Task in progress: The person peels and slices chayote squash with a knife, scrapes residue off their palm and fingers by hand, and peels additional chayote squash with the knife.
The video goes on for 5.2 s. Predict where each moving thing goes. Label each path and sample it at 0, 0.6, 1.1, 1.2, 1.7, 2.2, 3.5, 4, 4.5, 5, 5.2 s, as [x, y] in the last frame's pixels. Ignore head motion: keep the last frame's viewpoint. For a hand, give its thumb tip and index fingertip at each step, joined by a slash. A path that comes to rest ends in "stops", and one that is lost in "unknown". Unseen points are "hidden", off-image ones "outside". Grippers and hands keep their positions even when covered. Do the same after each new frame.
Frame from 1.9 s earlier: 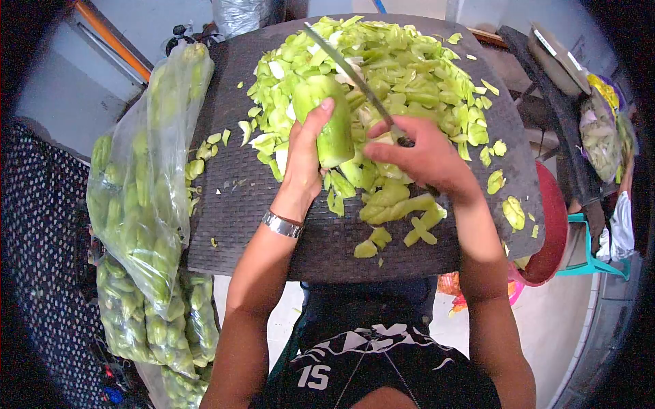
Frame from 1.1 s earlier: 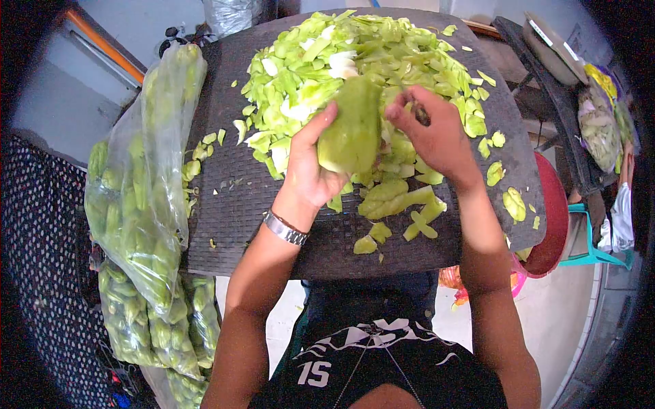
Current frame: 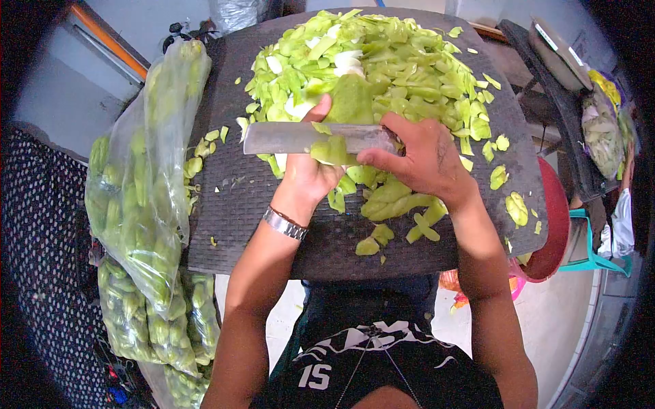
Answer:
green chayote squash: [344, 116] [335, 118] [322, 115] [319, 114] [332, 114] [334, 118] [343, 131] [321, 117] [324, 119] [326, 120] [327, 123]
large knife with black handle: [338, 139] [422, 81] [340, 118] [328, 134] [330, 135] [394, 103] [348, 109] [359, 106] [315, 151] [399, 94] [346, 112]
left hand: [318, 98]/[353, 96] [304, 93]/[349, 96] [296, 94]/[330, 95] [294, 92]/[327, 92] [307, 94]/[342, 94] [308, 96]/[351, 97] [319, 105]/[343, 102] [294, 94]/[327, 90] [296, 100]/[333, 99] [299, 98]/[341, 92] [299, 101]/[331, 95]
right hand: [362, 158]/[387, 135] [430, 91]/[455, 112] [362, 141]/[387, 138] [349, 160]/[377, 143] [352, 156]/[384, 131] [380, 111]/[395, 123] [372, 136]/[404, 130] [368, 132]/[381, 132] [333, 182]/[361, 127] [405, 97]/[402, 147] [364, 137]/[390, 138]

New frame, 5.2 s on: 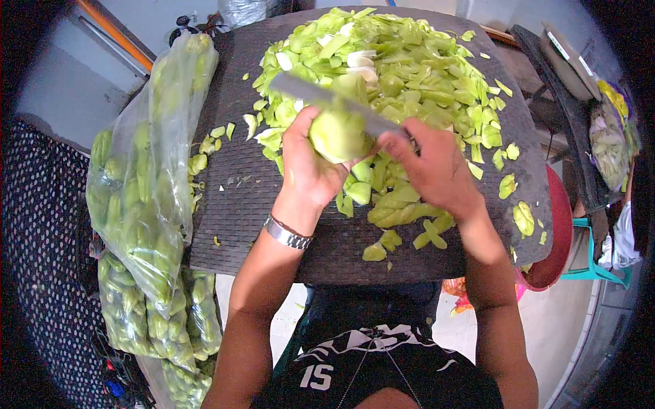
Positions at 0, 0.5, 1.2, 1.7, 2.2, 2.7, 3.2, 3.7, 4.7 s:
green chayote squash: [340, 125] [354, 133] [359, 124] [345, 117] [346, 115] [347, 119] [353, 115] [355, 124] [359, 123]
large knife with black handle: [360, 115] [379, 103] [353, 131] [430, 95] [334, 160] [411, 95] [343, 159] [434, 99] [351, 142]
left hand: [311, 102]/[345, 96] [316, 107]/[363, 102] [311, 105]/[356, 100] [303, 92]/[352, 86] [316, 106]/[348, 93] [317, 92]/[357, 94] [319, 94]/[357, 92] [316, 90]/[363, 90] [327, 95]/[360, 95]
right hand: [379, 143]/[404, 143] [395, 129]/[426, 126] [379, 155]/[418, 141] [450, 88]/[428, 143] [352, 187]/[389, 151] [408, 113]/[426, 139] [368, 179]/[404, 151] [445, 90]/[435, 144] [377, 163]/[413, 147]

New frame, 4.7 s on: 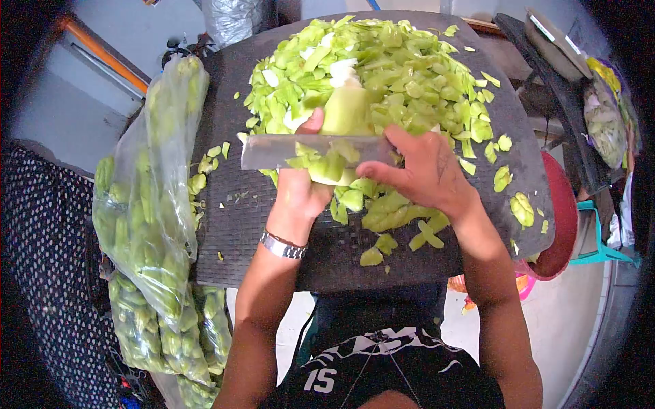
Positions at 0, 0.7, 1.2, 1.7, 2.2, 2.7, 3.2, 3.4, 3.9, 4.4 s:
large knife with black handle: [336, 152] [428, 94] [355, 118] [327, 158] [400, 104] [328, 158] [410, 107] [343, 127] [415, 107] [322, 157]
left hand: [307, 110]/[341, 106] [303, 109]/[348, 109] [315, 116]/[336, 110] [304, 115]/[324, 108] [307, 113]/[337, 108] [311, 119]/[345, 110] [319, 118]/[354, 114] [304, 120]/[339, 115] [301, 114]/[346, 110] [308, 117]/[340, 110]
right hand: [361, 171]/[397, 151] [436, 104]/[460, 125] [370, 134]/[380, 174] [342, 186]/[381, 160] [415, 97]/[409, 152] [354, 182]/[389, 154] [427, 92]/[410, 154] [367, 153]/[391, 152] [428, 92]/[418, 145] [345, 184]/[375, 160]

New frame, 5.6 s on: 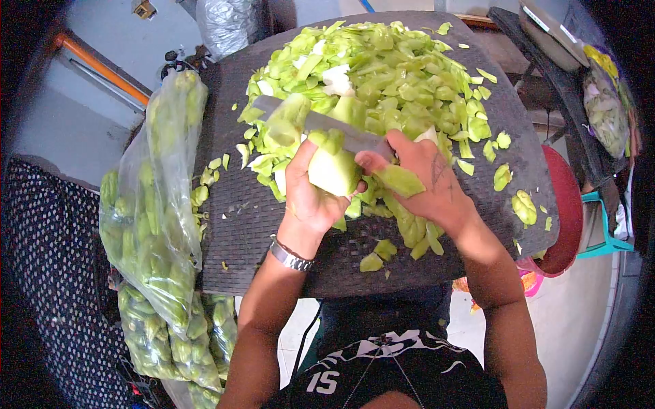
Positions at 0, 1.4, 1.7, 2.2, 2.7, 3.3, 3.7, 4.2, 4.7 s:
green chayote squash: [338, 148] [338, 149] [326, 139] [323, 145] [321, 140] [325, 147] [327, 140] [328, 147] [335, 153]
large knife with black handle: [338, 132] [372, 115] [404, 117] [314, 179] [324, 160] [340, 135] [321, 161] [398, 122] [339, 138]
left hand: [301, 131]/[343, 129] [328, 165]/[357, 130] [303, 125]/[333, 114] [287, 129]/[325, 121] [280, 131]/[309, 119] [292, 126]/[319, 116] [289, 129]/[316, 120] [285, 125]/[336, 114] [296, 142]/[331, 131]
right hand: [364, 168]/[387, 155] [388, 136]/[418, 131] [416, 100]/[401, 156] [332, 209]/[368, 170] [346, 186]/[380, 160] [356, 158]/[380, 173] [343, 191]/[379, 170] [411, 102]/[401, 162] [363, 167]/[395, 153]

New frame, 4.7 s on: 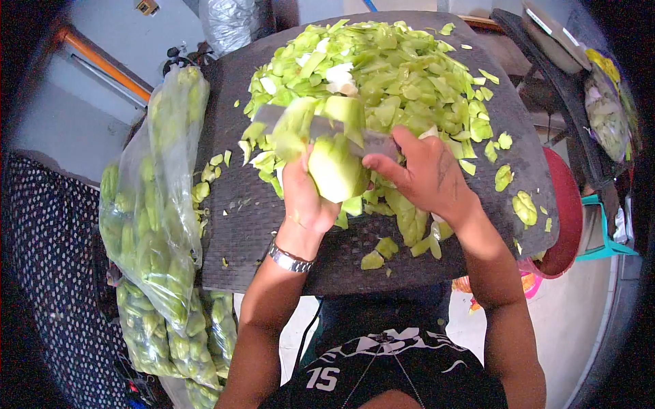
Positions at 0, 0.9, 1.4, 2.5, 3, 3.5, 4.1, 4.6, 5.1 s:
green chayote squash: [338, 150] [319, 142] [323, 145] [322, 146] [329, 147] [323, 144] [331, 149] [320, 141] [325, 142]
large knife with black handle: [343, 135] [315, 185] [327, 151] [397, 107] [333, 151] [350, 124] [377, 117] [337, 148] [333, 156]
left hand: [299, 139]/[334, 128] [288, 127]/[325, 123] [289, 130]/[317, 116] [290, 121]/[331, 113] [292, 126]/[322, 114] [288, 123]/[319, 114] [303, 123]/[334, 118] [293, 122]/[319, 116] [296, 125]/[322, 117]
right hand: [366, 164]/[398, 152] [336, 210]/[368, 171] [355, 174]/[387, 155] [406, 108]/[402, 159] [362, 172]/[395, 155] [371, 153]/[391, 158] [398, 139]/[431, 133] [354, 175]/[385, 172] [356, 180]/[392, 155]

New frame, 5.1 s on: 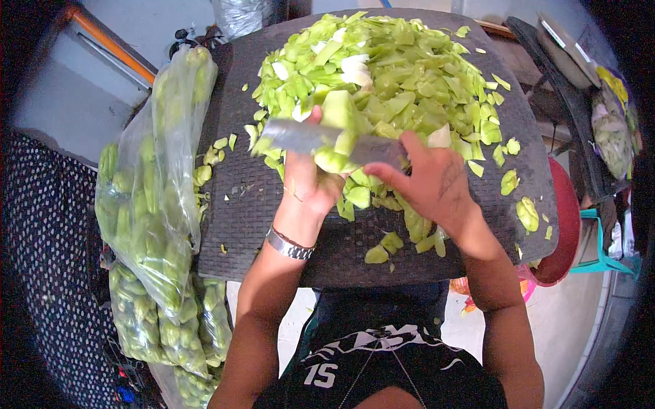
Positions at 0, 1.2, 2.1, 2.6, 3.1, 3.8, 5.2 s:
green chayote squash: [338, 131] [351, 142] [350, 136] [337, 132] [347, 148] [326, 136] [322, 125]
large knife with black handle: [346, 145] [352, 134] [431, 100] [427, 142] [436, 177] [409, 142] [428, 156]
left hand: [311, 111]/[336, 106] [323, 113]/[357, 112] [326, 108]/[363, 109] [317, 119]/[356, 103] [315, 134]/[369, 116] [284, 121]/[348, 89] [289, 99]/[327, 95]
right hand: [369, 171]/[406, 150] [380, 166]/[413, 154] [442, 103]/[439, 145] [435, 160]/[463, 150] [403, 138]/[409, 120] [412, 155]/[406, 143] [461, 207]/[477, 179]

